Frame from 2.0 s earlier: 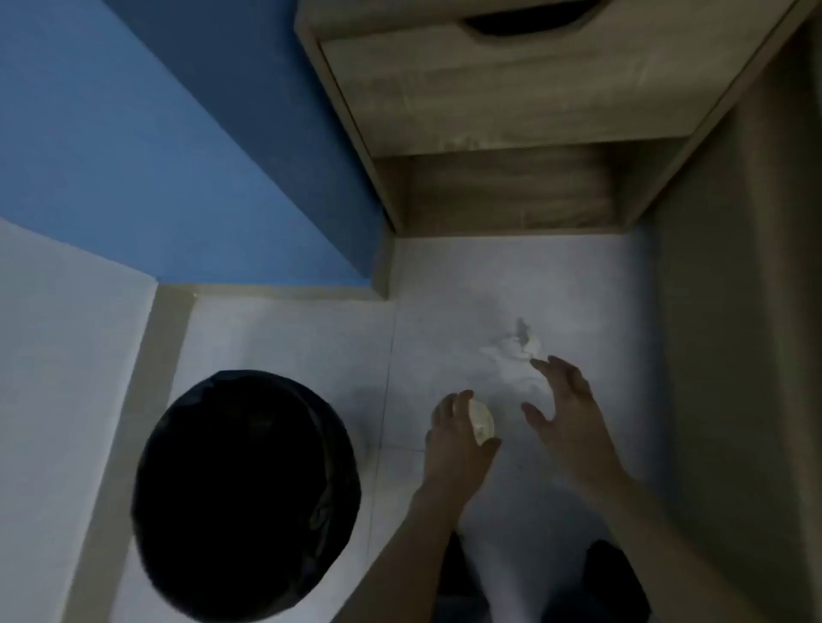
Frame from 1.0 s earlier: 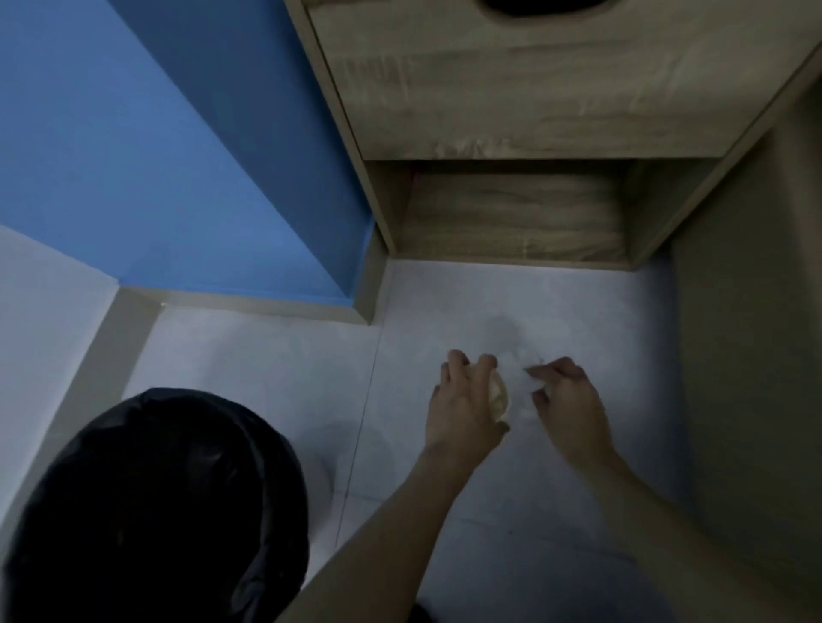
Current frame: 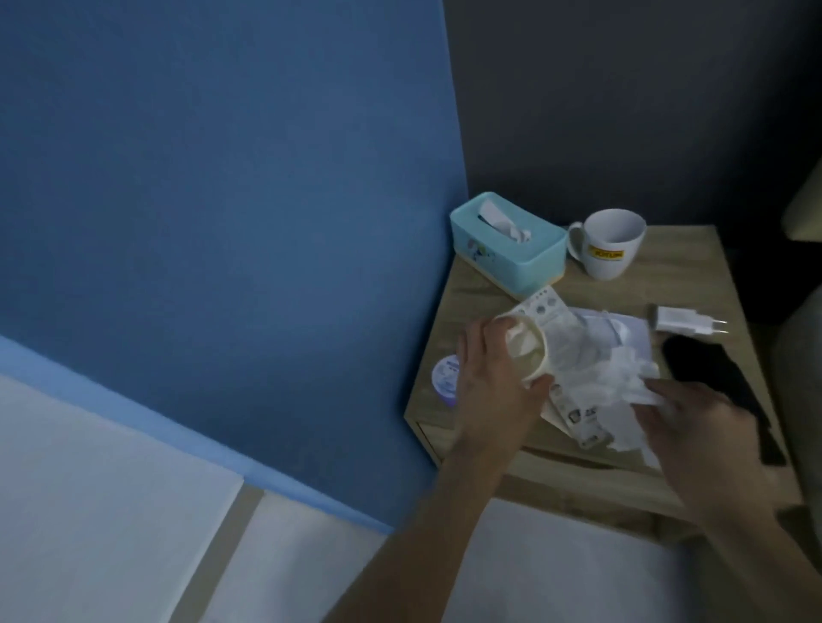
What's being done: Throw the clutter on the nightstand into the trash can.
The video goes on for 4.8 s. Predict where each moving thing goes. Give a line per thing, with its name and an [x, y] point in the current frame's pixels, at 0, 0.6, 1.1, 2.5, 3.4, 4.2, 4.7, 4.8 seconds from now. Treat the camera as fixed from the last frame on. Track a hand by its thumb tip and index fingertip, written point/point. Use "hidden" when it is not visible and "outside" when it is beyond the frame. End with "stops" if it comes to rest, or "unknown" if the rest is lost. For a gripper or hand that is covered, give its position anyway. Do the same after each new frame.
paper cup: [521, 348] [501, 285] [458, 293] [464, 291] stops
crumpled white paper: [616, 389] [558, 293] [499, 286] [496, 294] stops
left hand: [548, 381]/[513, 323] [514, 298]/[495, 263] [476, 304]/[447, 278] [482, 311]/[462, 271] [452, 430]/[438, 387] outside outside outside
right hand: [643, 397]/[645, 394] [580, 304]/[576, 284] [521, 281]/[513, 274] [519, 336]/[515, 309] [520, 403]/[503, 373] outside outside outside

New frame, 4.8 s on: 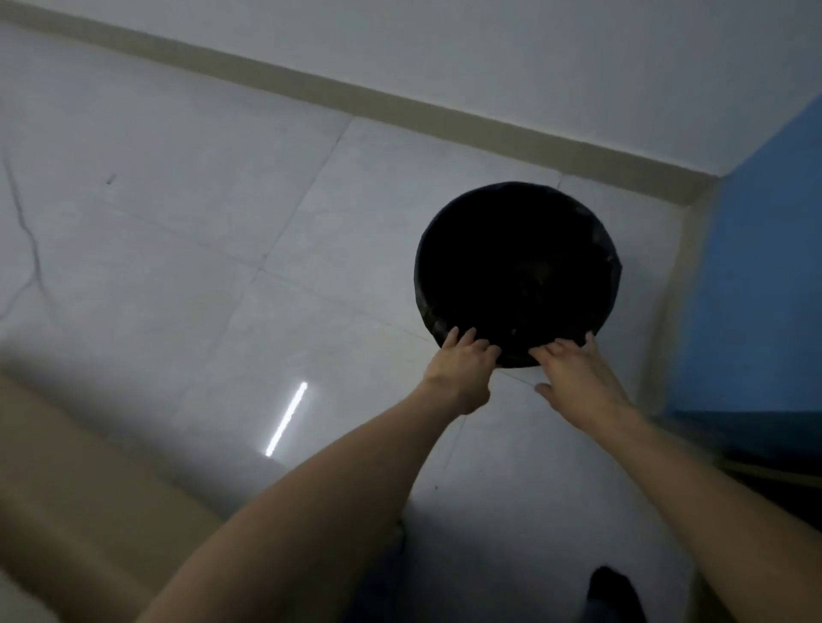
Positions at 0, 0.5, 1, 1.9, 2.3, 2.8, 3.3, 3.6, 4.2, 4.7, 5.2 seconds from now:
trash can with black liner: [516, 274] [537, 346] [594, 541] [623, 565] stops
left hand: [476, 376]/[495, 339] [495, 440]/[528, 433] outside outside outside outside unknown
right hand: [535, 380]/[529, 344] [559, 452]/[536, 443] outside outside outside outside unknown

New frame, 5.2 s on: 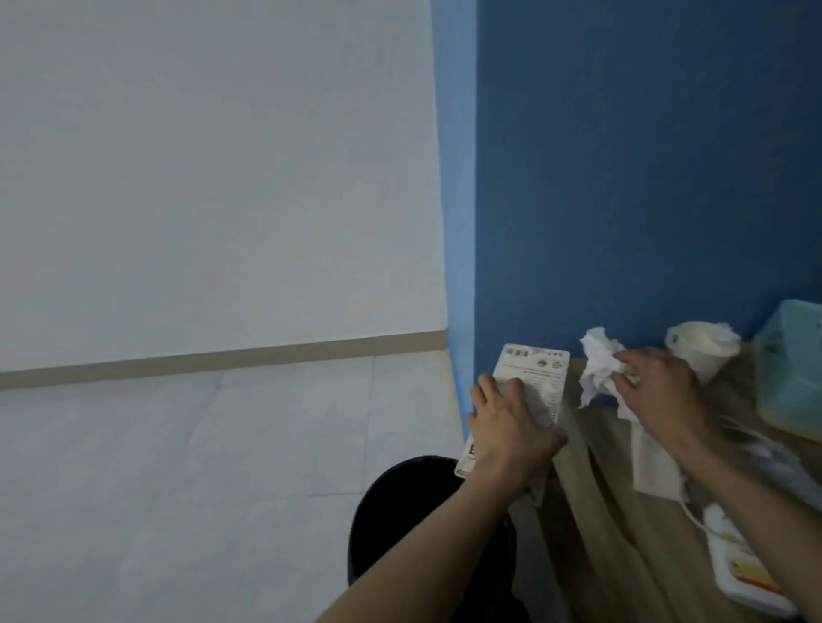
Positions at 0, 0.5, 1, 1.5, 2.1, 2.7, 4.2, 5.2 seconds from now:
paper cup: [701, 349] [701, 349] [701, 349] [701, 349] [701, 349] [703, 332] [442, 542] [442, 542]
crumpled white paper: [604, 369] [445, 538] [460, 570] stops
trash can with black liner: [417, 533] [417, 533] [417, 533] [417, 533] [417, 533] [417, 533] [425, 548] [432, 538]
scissors packaging card: [524, 405] [394, 551] [420, 544] hidden hidden [422, 578] stops
left hand: [566, 427]/[522, 387] [419, 564]/[387, 542] [438, 545]/[409, 530] [536, 448]/[530, 435] [641, 446]/[634, 430] [642, 456]/[632, 435] [384, 555]/[375, 523] [686, 514]/[685, 465]
right hand: [622, 377]/[620, 359] [439, 540]/[437, 522] [447, 548]/[451, 536] [564, 418]/[551, 406] [704, 360]/[730, 326] [709, 347]/[725, 337] [467, 512]/[469, 485] [720, 501]/[758, 471]

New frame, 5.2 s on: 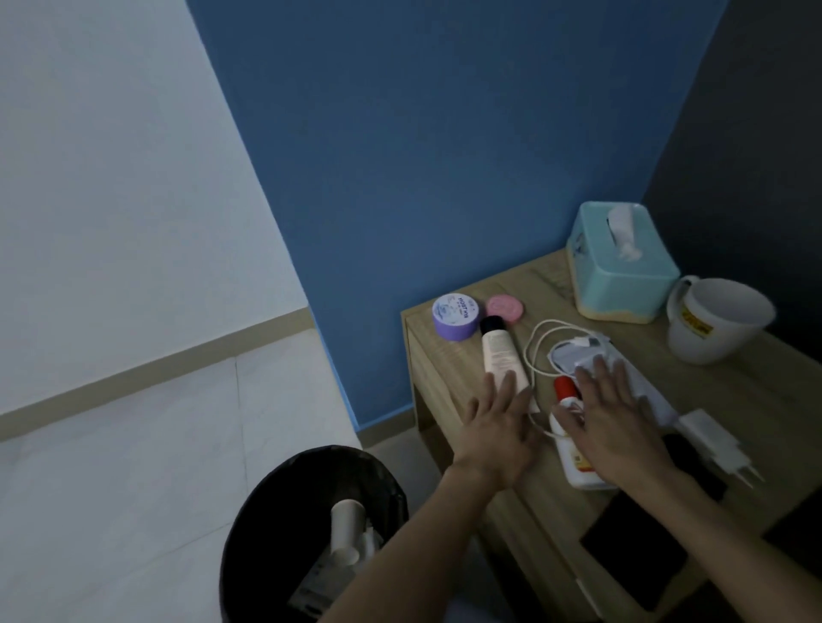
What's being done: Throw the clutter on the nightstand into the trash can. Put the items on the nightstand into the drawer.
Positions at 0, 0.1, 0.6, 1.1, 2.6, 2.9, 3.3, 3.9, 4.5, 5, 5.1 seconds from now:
trash can with black liner: [312, 540] [312, 540] [312, 540] [311, 544] [254, 376] stops
wooden nightstand drawer: [501, 501] [501, 501] [501, 501] [501, 501] [501, 501] [501, 501] [501, 501] [487, 475] [480, 485] [456, 511] [453, 511]
left hand: [536, 425]/[529, 378] [533, 423]/[525, 376] [317, 504]/[311, 457] [256, 611]/[246, 570] [236, 408]/[239, 388] [318, 406]/[321, 379] [495, 432]/[478, 391] [492, 450]/[469, 397] [482, 459]/[443, 403] [443, 483]/[391, 420] [434, 486]/[383, 422]
right hand: [560, 401]/[583, 362] [554, 400]/[572, 368] [367, 490]/[378, 453] [352, 549]/[367, 503] [265, 397]/[276, 372] [331, 400]/[344, 367] [505, 449]/[517, 412] [502, 445]/[532, 434] [497, 456]/[529, 431] [491, 447]/[515, 397] [490, 449]/[514, 400]

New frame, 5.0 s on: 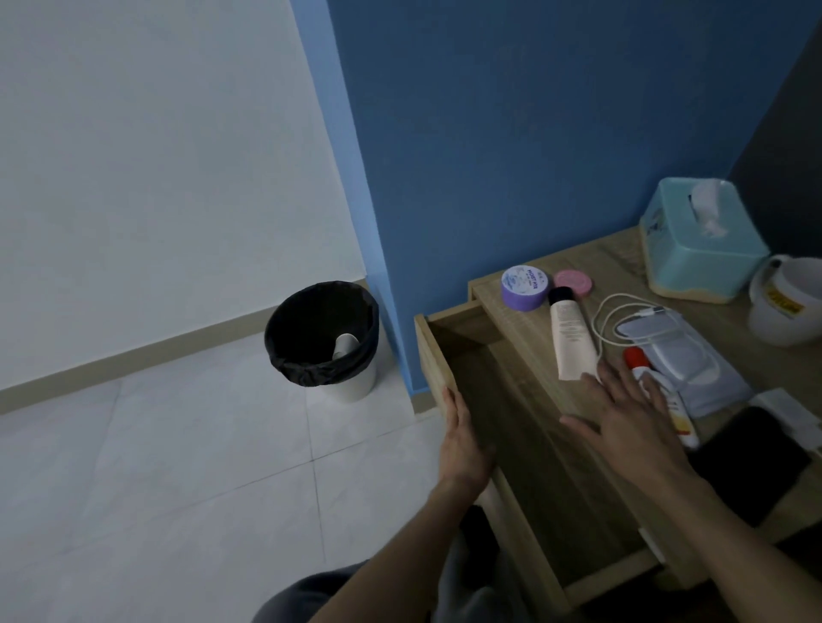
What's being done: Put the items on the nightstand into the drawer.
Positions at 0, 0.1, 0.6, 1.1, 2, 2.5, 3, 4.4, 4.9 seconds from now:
wooden nightstand drawer: [520, 462] [518, 462] [492, 466] [497, 428] stops
purple round jar: [524, 286] [524, 286] [524, 286] [523, 286] [461, 353] hidden hidden [440, 385] [440, 385]
cream tube with black cap: [572, 335] [572, 335] [572, 335] [565, 329] [509, 387] [488, 443] [478, 445] [518, 428] [518, 428]
small pink round container: [573, 283] [573, 283] [573, 283] [573, 283] [573, 283] [573, 283] [573, 283] [577, 286] [509, 300]
left hand: [508, 437]/[461, 377] [500, 439]/[454, 378] [459, 459]/[415, 395] [520, 291]/[498, 253] [468, 369]/[454, 327] [459, 388]/[451, 353] [464, 380]/[453, 346] [577, 299]/[564, 283] [523, 316]/[496, 279]
right hand: [560, 406]/[584, 364] [560, 407]/[583, 366] [557, 408]/[588, 398] [552, 333]/[589, 314] [486, 387]/[515, 352] [469, 437]/[496, 413] [472, 444]/[491, 414] unknown

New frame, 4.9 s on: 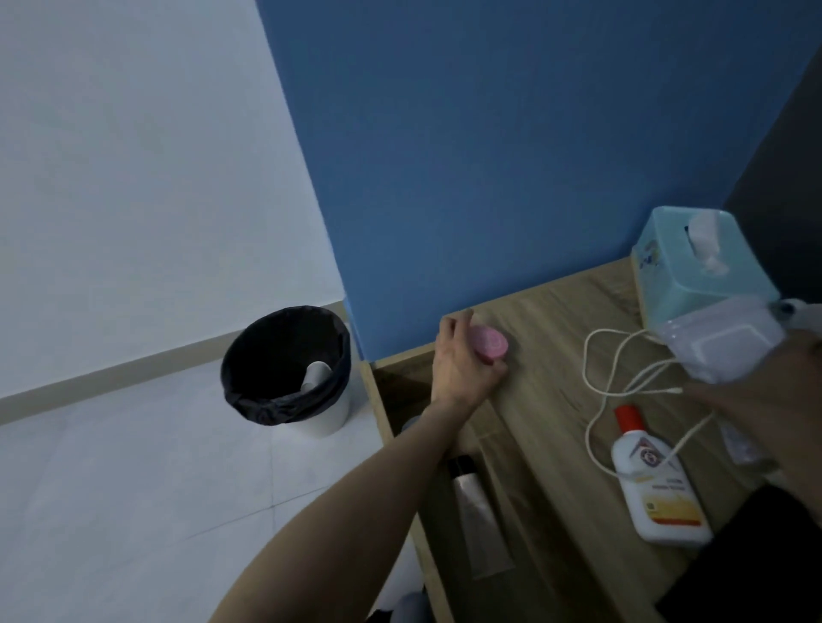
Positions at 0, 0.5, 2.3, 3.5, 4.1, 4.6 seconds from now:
small pink round container: [487, 343] [493, 350] hidden [465, 491] hidden hidden
pack of wet wipes: hidden [708, 376] [458, 531] [478, 555] stops
white bottle with red cap: [656, 482] [656, 482] [656, 482] [667, 447] [516, 430] [543, 418]
white charger plug: hidden [814, 495] [814, 495] [801, 455] [569, 405] [613, 408]
left hand: [503, 362]/[473, 316] [514, 367]/[479, 330] [465, 445]/[451, 399] [694, 500]/[645, 424] [532, 463]/[511, 400] [551, 452]/[532, 391]

